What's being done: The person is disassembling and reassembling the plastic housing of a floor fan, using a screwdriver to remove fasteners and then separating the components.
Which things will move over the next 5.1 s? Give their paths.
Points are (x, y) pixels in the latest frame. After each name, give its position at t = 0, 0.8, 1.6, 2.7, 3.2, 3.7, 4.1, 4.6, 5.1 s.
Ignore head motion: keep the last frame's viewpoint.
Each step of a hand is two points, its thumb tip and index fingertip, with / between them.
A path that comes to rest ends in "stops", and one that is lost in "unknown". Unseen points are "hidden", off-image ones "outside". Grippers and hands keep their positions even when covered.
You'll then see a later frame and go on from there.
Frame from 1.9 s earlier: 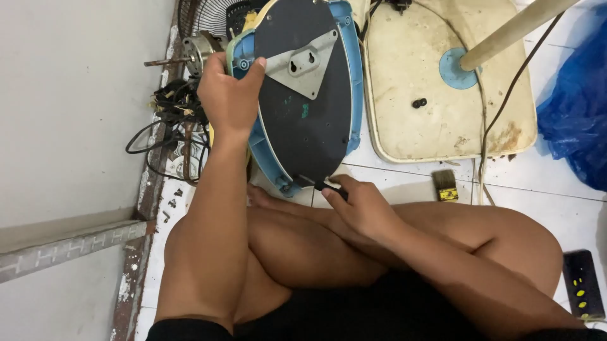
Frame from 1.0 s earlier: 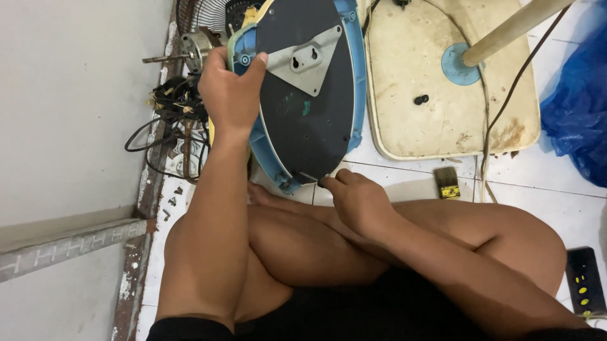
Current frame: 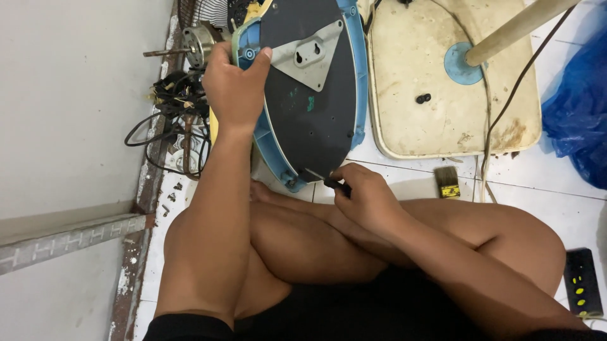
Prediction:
black-handled screwdriver: (334, 184) (328, 180) (327, 180) (318, 173) (306, 176) (312, 177) (312, 174) (316, 167) (471, 88)
small black rubber foot: (305, 173) (304, 175) (304, 175) hidden hidden hidden hidden (306, 169) (461, 85)
right hand: (340, 192)/(332, 181) (337, 191)/(328, 170) (333, 197)/(325, 172) (310, 180)/(316, 171) (310, 182)/(305, 167) (305, 182)/(309, 169) (304, 178)/(310, 165) (316, 173)/(315, 159) (455, 92)/(461, 89)

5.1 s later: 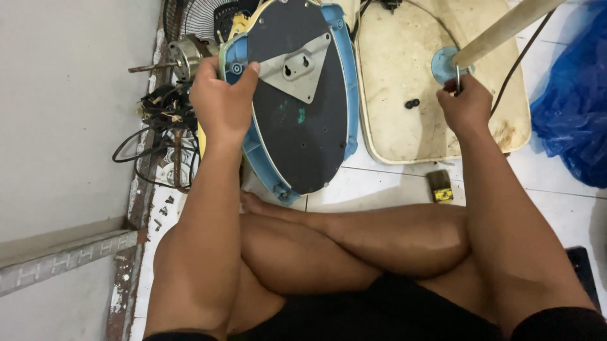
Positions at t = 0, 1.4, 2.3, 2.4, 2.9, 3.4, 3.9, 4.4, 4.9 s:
blue oval fan housing with black plate: (291, 98) (287, 94) (264, 86) stops
black-handled screwdriver: (458, 89) (458, 87) (355, 144) (354, 144) (350, 145) (350, 145) (350, 146) (349, 144) (348, 142)
triangular metal bracket: (298, 66) (292, 64) (265, 56) stops
small black rubber foot: (449, 87) (426, 97) stops
small black rubber foot: (342, 145) (346, 143) (328, 131) stops
left hand: (252, 69)/(231, 67) (244, 65)/(224, 70) (212, 60)/(191, 64) stops
right hand: (443, 95)/(448, 91) (449, 94)/(450, 74) (358, 150)/(355, 139) (355, 151)/(353, 140) (352, 151)/(350, 143) (353, 150)/(352, 143) (352, 154)/(350, 141) (351, 152)/(348, 140) (347, 140)/(351, 144)

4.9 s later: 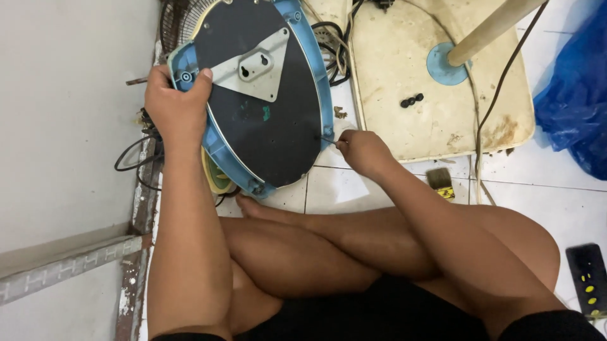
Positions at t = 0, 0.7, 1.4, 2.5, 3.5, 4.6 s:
right hand: (340, 144)/(345, 147) (349, 145)/(343, 139) (348, 150)/(340, 138) (342, 142)/(343, 133) (346, 164)/(339, 153) (343, 156)/(343, 162)

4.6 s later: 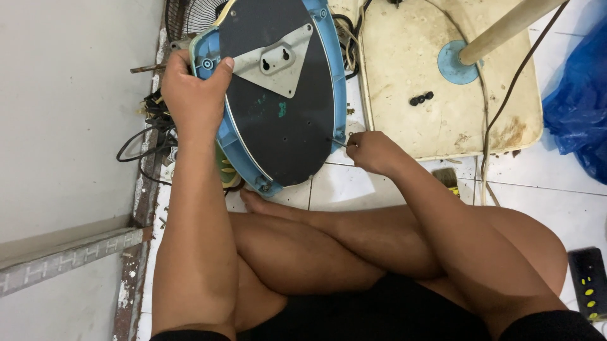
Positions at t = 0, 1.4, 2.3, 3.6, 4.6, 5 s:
black-handled screwdriver: (351, 146) (355, 139) (332, 141) (464, 99) (454, 88) (455, 88)
small black rubber foot: (328, 139) (330, 138) (330, 134) (451, 79) (441, 85) (439, 84)
right hand: (353, 150)/(353, 155) (359, 141)/(349, 128) (335, 143)/(333, 137) (457, 83)/(457, 73) (446, 92)/(441, 83) (449, 93)/(443, 79)

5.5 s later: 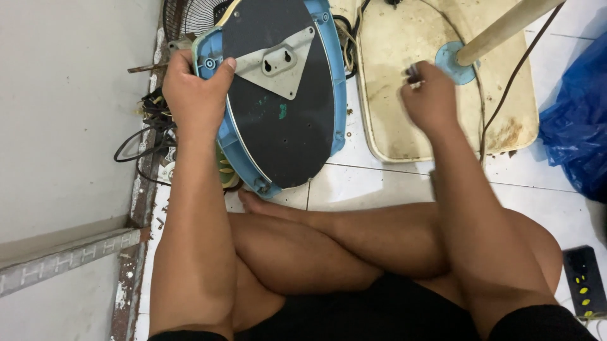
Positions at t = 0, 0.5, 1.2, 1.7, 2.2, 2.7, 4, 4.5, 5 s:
blue oval fan housing with black plate: (275, 94) (278, 94) (279, 90) (278, 86) (275, 88) (275, 91) (275, 93) (281, 96) (331, 123)
black-handled screwdriver: (415, 78) (318, 115) (445, 64) (448, 56) (453, 50) (294, 20) (381, 113) (379, 115) (379, 118)
triangular metal bracket: (279, 63) (281, 65) (416, 28) (419, 34) stops
left hand: (227, 63)/(205, 65) (232, 66)/(206, 63) (235, 64)/(210, 60) (234, 61)/(211, 56) (233, 57)/(209, 60) (224, 55)/(207, 54) (224, 64)/(205, 63) (231, 79)/(204, 71) (306, 108)/(275, 85)
right hand: (411, 88)/(409, 76) (304, 89)/(299, 102) (441, 41)/(432, 46) (448, 46)/(440, 47) (446, 50)/(441, 59) (285, 39)/(287, 13) (374, 120)/(371, 100) (374, 129)/(370, 104) (377, 135)/(380, 105)

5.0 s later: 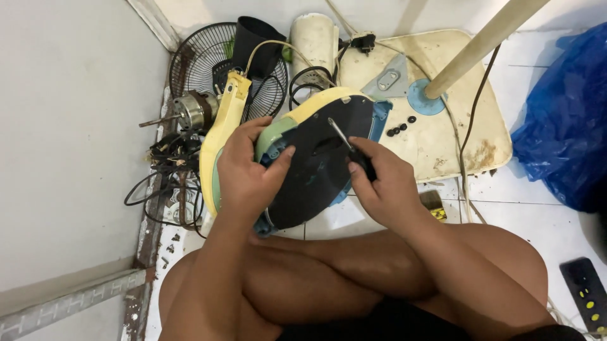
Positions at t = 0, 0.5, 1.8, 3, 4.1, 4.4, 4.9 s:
black-handled screwdriver: (354, 152) (343, 155) (388, 115) (382, 129) (389, 127) stops
left hand: (294, 148)/(268, 133) (296, 152)/(270, 138) (287, 160)/(280, 126) (285, 157)/(288, 121) stops
right hand: (354, 165)/(353, 141) (345, 162)/(340, 144) (388, 119)/(393, 100) (391, 139)/(385, 123) (409, 146)/(412, 121) (410, 125)/(410, 113) (391, 138)/(400, 129)

